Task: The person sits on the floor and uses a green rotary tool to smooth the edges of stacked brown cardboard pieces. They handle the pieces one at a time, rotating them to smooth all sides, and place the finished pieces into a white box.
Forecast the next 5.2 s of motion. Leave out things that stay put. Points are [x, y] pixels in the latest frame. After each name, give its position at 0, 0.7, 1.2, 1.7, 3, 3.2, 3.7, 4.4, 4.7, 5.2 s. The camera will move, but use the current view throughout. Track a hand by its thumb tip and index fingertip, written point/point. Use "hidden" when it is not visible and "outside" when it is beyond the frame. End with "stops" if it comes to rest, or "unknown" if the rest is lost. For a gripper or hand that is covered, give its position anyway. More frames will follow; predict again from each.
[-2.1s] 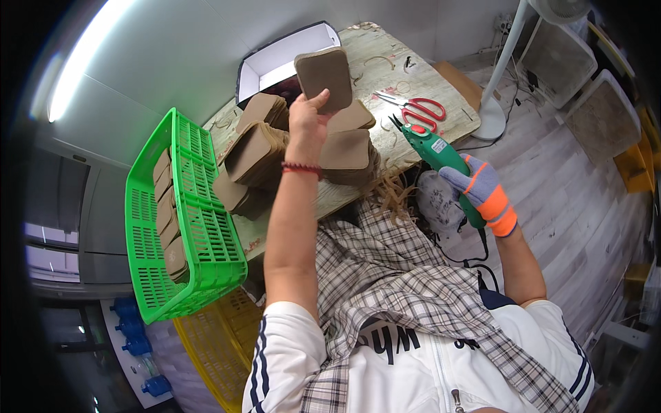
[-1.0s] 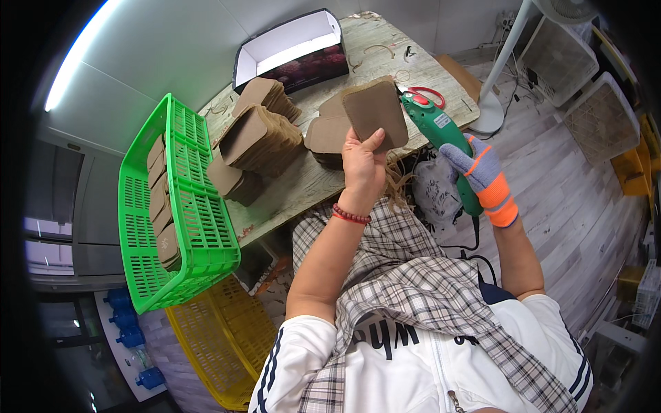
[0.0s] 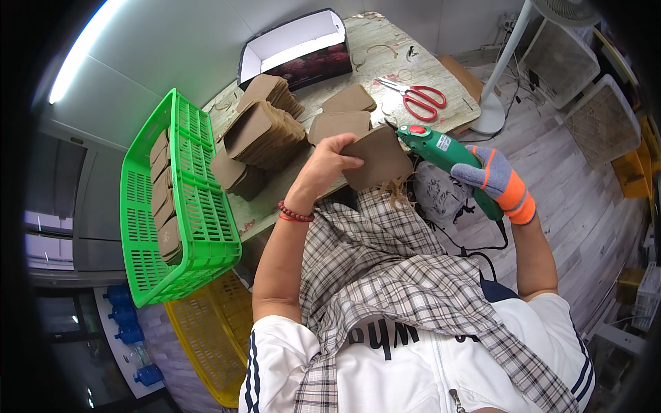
green electric cutter: [450, 154] [441, 165] [445, 155] [452, 153] [438, 143] [439, 142] [453, 144] [449, 153] [449, 161] [442, 164]
brown cardboard piece: [377, 158] [373, 163] [345, 135] [331, 123] stops
brown cardboard piece: [349, 100] [349, 100] [349, 100] [353, 97] [349, 97] [359, 106] [370, 131] [376, 159] [360, 150] [374, 162]
left hand: [361, 161]/[365, 145] [367, 152]/[364, 139] [336, 129]/[331, 108] [331, 101]/[327, 91] [362, 112]/[351, 101] [371, 121]/[362, 107] [370, 145]/[370, 124] [362, 168]/[373, 146] [348, 142]/[345, 127] [370, 150]/[368, 132]
right hand: [452, 168]/[454, 168] [444, 182]/[446, 177] [448, 168]/[451, 171] [453, 165]/[457, 169] [433, 159]/[438, 159] [436, 155]/[442, 157] [454, 159]/[458, 160] [451, 168]/[452, 166] [453, 175]/[455, 174] [446, 178]/[446, 177]

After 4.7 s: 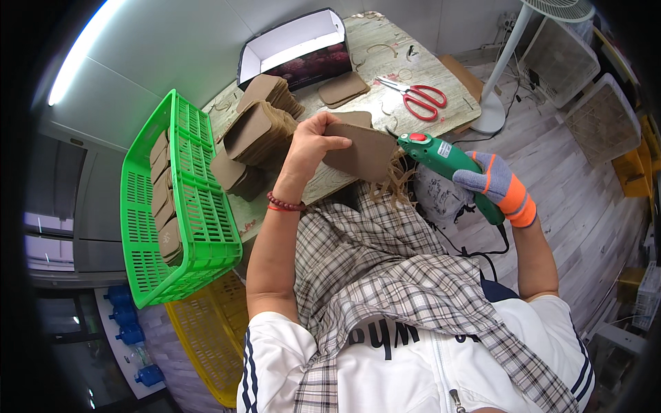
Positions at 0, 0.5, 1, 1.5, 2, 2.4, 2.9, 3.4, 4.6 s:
green electric cutter: [450, 161] [443, 164] [447, 149] [451, 147] [448, 145] [450, 146] [441, 138] [445, 139] [455, 153]
brown cardboard piece: [360, 151] [375, 162] [344, 128] [333, 122] stops
brown cardboard piece: [342, 88] [342, 88] [342, 88] [342, 88] [348, 87] [345, 83] [346, 75] [368, 94] [374, 152]
left hand: [349, 142]/[346, 127] [370, 150]/[369, 132] [334, 125]/[333, 106] [323, 83]/[321, 80] [338, 102]/[328, 85] [332, 90]/[325, 77] [351, 89]/[341, 82] [375, 109]/[366, 97] [359, 153]/[359, 139]
right hand: [454, 175]/[455, 174] [447, 179]/[447, 177] [449, 162]/[450, 164] [451, 159]/[454, 162] [449, 157]/[453, 160] [448, 156]/[452, 158] [439, 151]/[443, 151] [442, 155]/[447, 153] [456, 169]/[458, 168]

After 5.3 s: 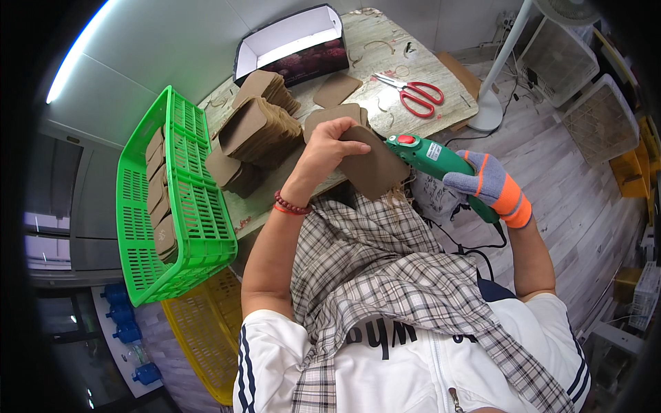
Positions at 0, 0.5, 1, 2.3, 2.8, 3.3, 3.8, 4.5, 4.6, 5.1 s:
green electric cutter: [441, 162] [449, 151] [450, 148] [438, 147] [448, 132] [460, 152] [452, 153] [440, 161] [438, 160] [449, 106]
brown cardboard piece: [372, 162] [334, 121] [324, 120] [324, 120] [324, 120] [324, 120] [324, 120] [324, 120] [324, 120] hidden
brown cardboard piece: [337, 90] [337, 90] [337, 87] [341, 85] [370, 109] [368, 130] [368, 150] [371, 162] [373, 167] [331, 118]
left hand: [366, 148]/[366, 137] [322, 120]/[318, 107] [321, 90]/[312, 82] [354, 103]/[345, 92] [377, 127]/[370, 113] [354, 143]/[359, 123] [352, 152]/[356, 136] [365, 147]/[365, 137] [369, 152]/[371, 141] [320, 117]/[316, 106]
right hand: [445, 179]/[445, 172] [449, 166]/[450, 165] [452, 161]/[454, 162] [433, 161]/[439, 161] [444, 149]/[447, 146] [461, 169]/[463, 162] [454, 170]/[456, 167] [445, 179]/[445, 172] [443, 177]/[445, 173] [442, 119]/[456, 117]

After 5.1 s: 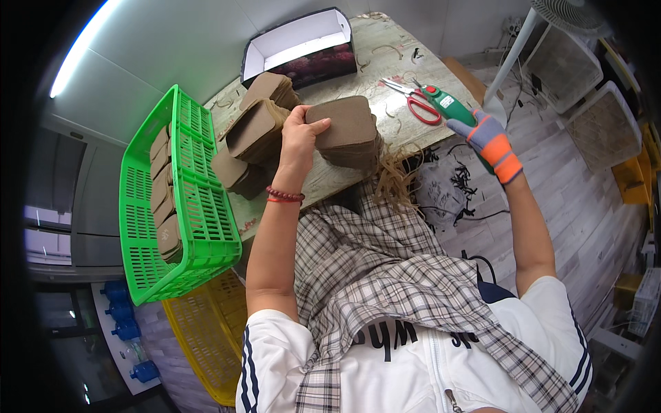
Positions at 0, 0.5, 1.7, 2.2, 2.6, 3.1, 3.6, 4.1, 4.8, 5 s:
green electric cutter: [458, 114] [443, 89] [457, 100] stops
stack of brown cardboard pieces: [348, 145] [348, 145] [359, 134] [358, 146] [361, 126] [365, 127] [357, 93] [311, 25] [337, 31] [330, 33]
left hand: [330, 120]/[326, 109] [340, 131]/[341, 112] [351, 114]/[341, 123] [361, 147]/[357, 131] [368, 171]/[333, 105] [375, 168]/[333, 108] [354, 103]/[349, 87] [312, 19]/[313, 27] [323, 14]/[327, 28] [319, 16]/[332, 32]
right hand: [450, 126]/[464, 124] [439, 97]/[457, 91] [444, 148]/[447, 128] [371, 139]/[373, 137] [378, 163]/[390, 92] [372, 167]/[390, 97] [389, 94]/[376, 91] [396, 126]/[386, 112] [390, 132]/[385, 126] [391, 132]/[386, 126]

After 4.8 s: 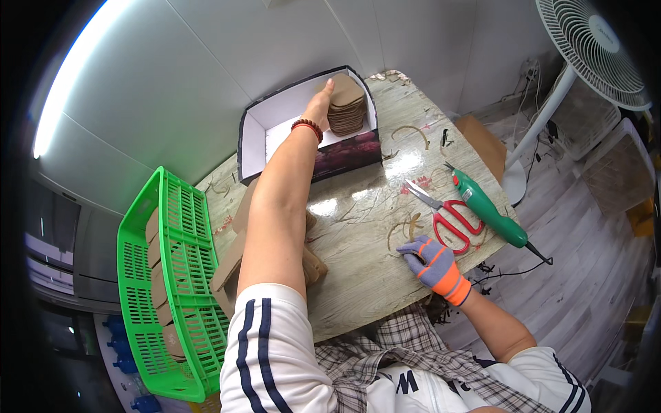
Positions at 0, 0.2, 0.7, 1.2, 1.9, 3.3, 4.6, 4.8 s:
green electric cutter: [487, 211] [487, 211] [487, 211] [487, 211] [487, 211] [477, 264] [451, 313] [458, 313]
brown cardboard piece: hidden hidden hidden hidden hidden [246, 340] [356, 334] [364, 337]
left hand: [328, 78]/[333, 93] [323, 79]/[340, 98] [362, 81]/[363, 88] [435, 260]/[428, 251] [387, 308]/[381, 312] [267, 297]/[254, 274] [369, 298]/[358, 276] [373, 303]/[367, 286]
right hand: [409, 256]/[405, 250] [410, 256]/[405, 249] [412, 253]/[403, 243] [427, 282]/[413, 275] [496, 250]/[488, 243] [477, 282]/[478, 266] [445, 330]/[450, 314] [453, 328]/[456, 311]

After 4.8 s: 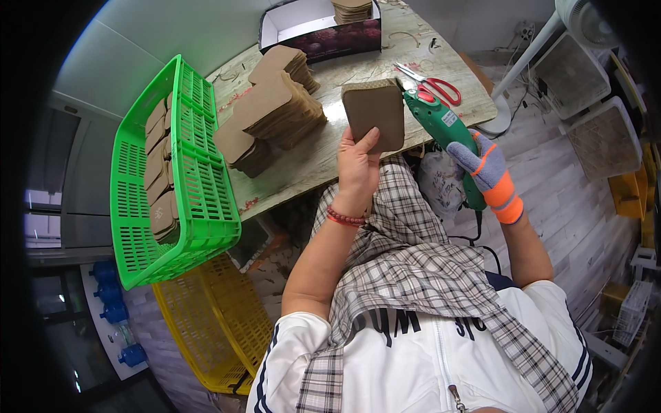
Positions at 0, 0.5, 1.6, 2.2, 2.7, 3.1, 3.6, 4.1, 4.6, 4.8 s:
green electric cutter: [452, 132] [454, 154] [448, 166] [462, 133] [471, 150] [495, 155] [496, 153] [488, 158] [450, 160] [443, 158]
brown cardboard piece: [374, 116] [376, 141] [381, 162] [384, 120] [383, 114] stops
brown cardboard piece: [261, 101] [261, 101] [261, 101] [261, 101] [261, 101] [261, 101] [261, 101] [261, 101] [264, 98] [234, 94]
left hand: [375, 130]/[369, 115] [365, 149]/[368, 135] [375, 152]/[371, 143] [373, 117]/[370, 108] [407, 147]/[407, 134] [404, 119]/[404, 119] [389, 136]/[397, 127] [306, 94]/[307, 71] [261, 106]/[237, 92] [239, 102]/[223, 108]
right hand: [449, 144]/[450, 141] [455, 169]/[456, 161] [451, 180]/[450, 172] [463, 143]/[463, 146] [470, 155]/[470, 162] [495, 158]/[495, 165] [499, 159]/[498, 169] [489, 166]/[489, 170] [450, 173]/[452, 166] [441, 173]/[444, 165]

